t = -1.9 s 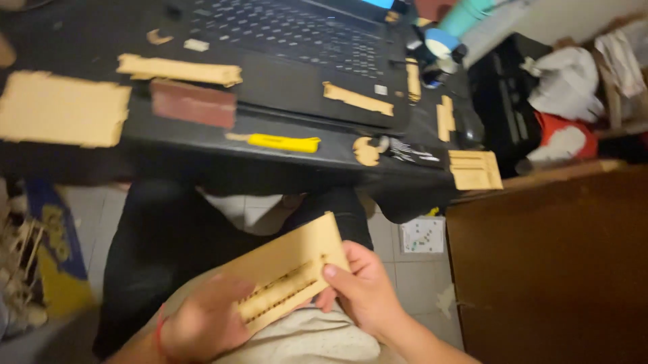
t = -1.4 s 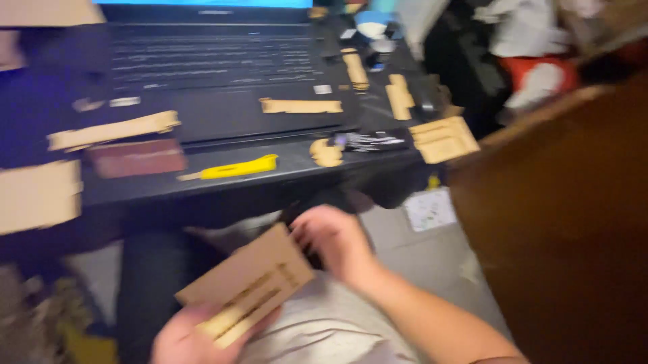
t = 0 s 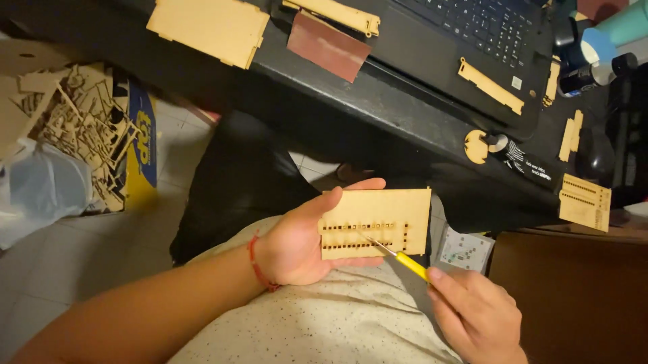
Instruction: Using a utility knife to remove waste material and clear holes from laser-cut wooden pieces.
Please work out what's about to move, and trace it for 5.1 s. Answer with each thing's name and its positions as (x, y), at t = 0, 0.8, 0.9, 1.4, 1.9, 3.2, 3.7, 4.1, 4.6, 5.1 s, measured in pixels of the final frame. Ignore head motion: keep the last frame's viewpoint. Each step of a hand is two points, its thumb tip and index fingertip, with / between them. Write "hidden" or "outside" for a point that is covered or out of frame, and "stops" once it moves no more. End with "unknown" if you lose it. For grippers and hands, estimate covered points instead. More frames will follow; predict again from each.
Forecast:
laser-cut wooden panel with rows of holes: (376, 223) (375, 232) (377, 236) (376, 237) stops
yellow utility knife: (413, 266) (391, 265) (396, 270) (398, 271) (405, 278) (402, 278) (416, 284) (410, 280) stops
left hand: (340, 191)/(382, 185) (345, 196)/(389, 196) (345, 196)/(392, 201) (343, 197)/(392, 202) (341, 195)/(390, 204) (345, 199)/(392, 207) (342, 196)/(390, 205) (344, 196)/(390, 206) (341, 196)/(388, 205) (343, 200)/(391, 209)
right hand: (435, 291)/(434, 270) (413, 292)/(408, 268) (416, 292)/(416, 275) (417, 299)/(418, 275) (427, 301)/(427, 287) (423, 302)/(421, 281) (437, 302)/(435, 290) (433, 300)/(430, 284) (437, 299)/(433, 288) (431, 303)/(430, 290)

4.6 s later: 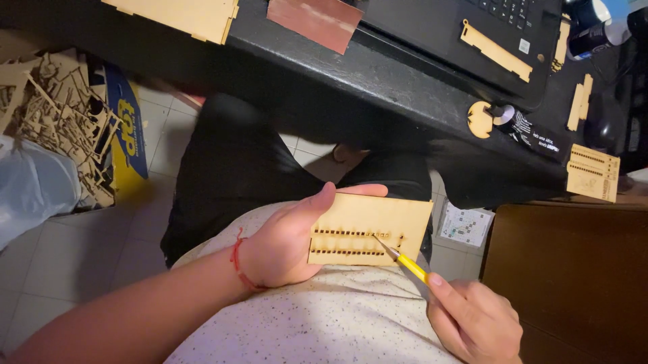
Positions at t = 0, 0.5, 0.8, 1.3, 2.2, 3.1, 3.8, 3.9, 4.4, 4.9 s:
yellow utility knife: (415, 269) (411, 270) (415, 274) (425, 274) (424, 274) (440, 280) (436, 278) stops
right hand: (440, 286)/(436, 276) (434, 290)/(432, 278) (438, 293)/(436, 279) (446, 297)/(448, 280) (450, 296)/(445, 279) (469, 303)/(464, 288) (465, 299)/(459, 285) (465, 301)/(459, 284) stops

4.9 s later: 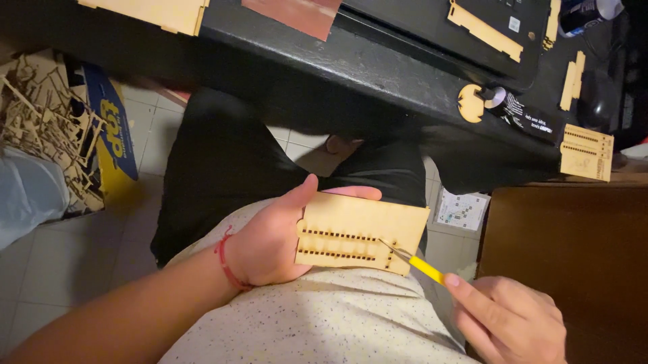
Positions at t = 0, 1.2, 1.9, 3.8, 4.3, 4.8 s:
laser-cut wooden panel with rows of holes: (361, 233) (363, 237) (356, 240) (391, 234) (414, 175) (457, 172)
yellow utility knife: (428, 270) (443, 205) (429, 190) (431, 174) (502, 157) (549, 160)
left hand: (317, 178)/(378, 197) (308, 169)/(380, 200) (334, 190)/(384, 227) outside (200, 210)/(178, 174) (417, 209)/(422, 121)
right hand: (459, 295)/(453, 275) (436, 236)/(431, 221) (424, 230)/(440, 203) (410, 219)/(424, 187) (482, 189)/(508, 171) (515, 192)/(547, 178)

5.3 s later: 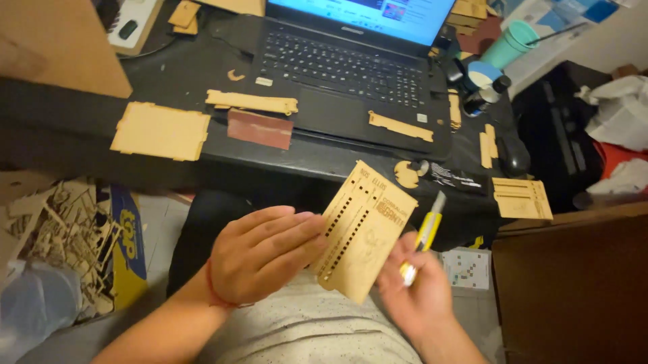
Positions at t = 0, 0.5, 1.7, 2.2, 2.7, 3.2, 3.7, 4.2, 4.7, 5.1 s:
laser-cut wooden panel with rows of holes: (364, 232) (380, 226) (590, 255) (545, 223) (553, 211) (458, 193) (458, 189) (453, 192) (441, 199) (517, 250)
yellow utility knife: (424, 239) (458, 228) (630, 296) (584, 254) (598, 242) (489, 220) (497, 215) (489, 216) (477, 224) (541, 274)
left hand: (316, 251)/(326, 239) (325, 237)/(334, 223) unknown
right hand: (405, 256)/(410, 255) (414, 239)/(419, 259) (602, 276)/(602, 284) (560, 242)/(560, 246) (571, 236)/(566, 235) (472, 218)/(468, 209) (479, 212)/(477, 204) (472, 215)/(461, 205) (451, 227)/(455, 218) (523, 260)/(511, 246)

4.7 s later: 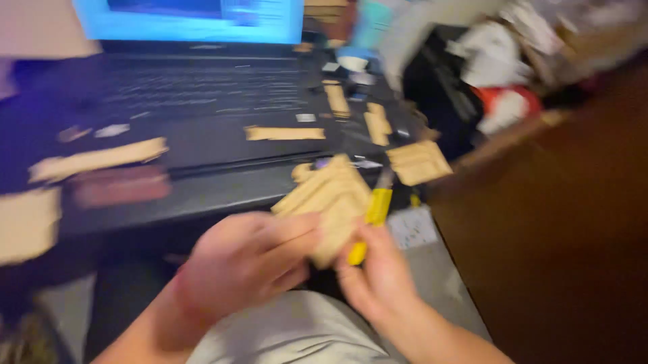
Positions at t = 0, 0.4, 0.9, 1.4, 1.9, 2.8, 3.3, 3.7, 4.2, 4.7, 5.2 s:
laser-cut wooden panel with rows of holes: (326, 207) (426, 216) (438, 175) (462, 187) (445, 192) (455, 209) (441, 206) (444, 209) (465, 209) (463, 204) (463, 200)
yellow utility knife: (373, 214) (450, 231) (452, 186) (488, 209) (492, 221) (504, 226) (465, 210) (458, 208) (466, 205) (474, 200) (485, 209)
laser-cut wooden panel with rows of holes: (419, 162) (419, 162) (423, 159) (450, 166) (445, 160) (457, 183) (444, 184) (450, 192) (449, 193) stops
left hand: (308, 261)/(315, 242) (353, 286)/(370, 282) (344, 283)/(355, 280) (377, 261)/(386, 253) (426, 211)/(426, 197) (430, 237)/(424, 245) (417, 246)/(415, 271) (436, 259)/(431, 268) (445, 255)/(446, 281) (427, 254)/(437, 273) (419, 251)/(419, 265)
right hand: (350, 226)/(353, 214) (432, 224)/(422, 213) (435, 180)/(435, 179) (446, 219)/(452, 209) (454, 228)/(447, 249) (463, 223)/(464, 244) (450, 213)/(435, 217) (446, 216)/(434, 248) (450, 215)/(449, 205) (453, 210)/(451, 202) (470, 217)/(449, 222)

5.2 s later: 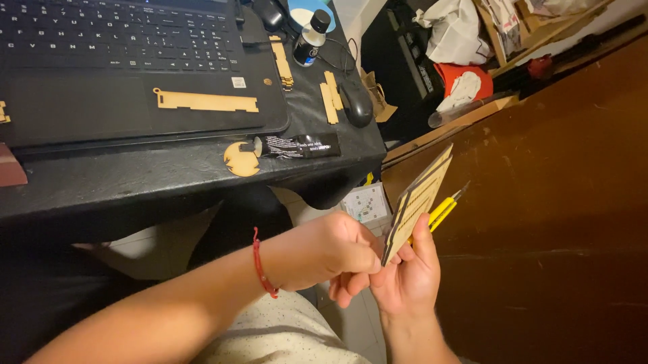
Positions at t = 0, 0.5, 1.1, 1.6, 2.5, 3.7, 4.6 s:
laser-cut wooden panel with rows of holes: (420, 204) (371, 264) (366, 327) (353, 343) hidden hidden hidden
yellow utility knife: (441, 211) (376, 233) (426, 272) (381, 294) (389, 296) (396, 298) (445, 258)
laser-cut wooden panel with rows of holes: (403, 205) (366, 264) (329, 299) (320, 313) (327, 313) (325, 312) (319, 310)
left hand: (368, 267)/(367, 283) (387, 240)/(386, 223) (372, 281)/(362, 260) (357, 297)/(347, 285) (366, 299)/(335, 291) (365, 299)/(330, 288) (365, 294)/(324, 286)
right hand: (425, 218)/(403, 225) (366, 238)/(357, 245) (442, 274)/(404, 254) (387, 333)/(376, 291) (403, 334)/(385, 291) (396, 334)/(398, 282) (380, 328)/(418, 274)

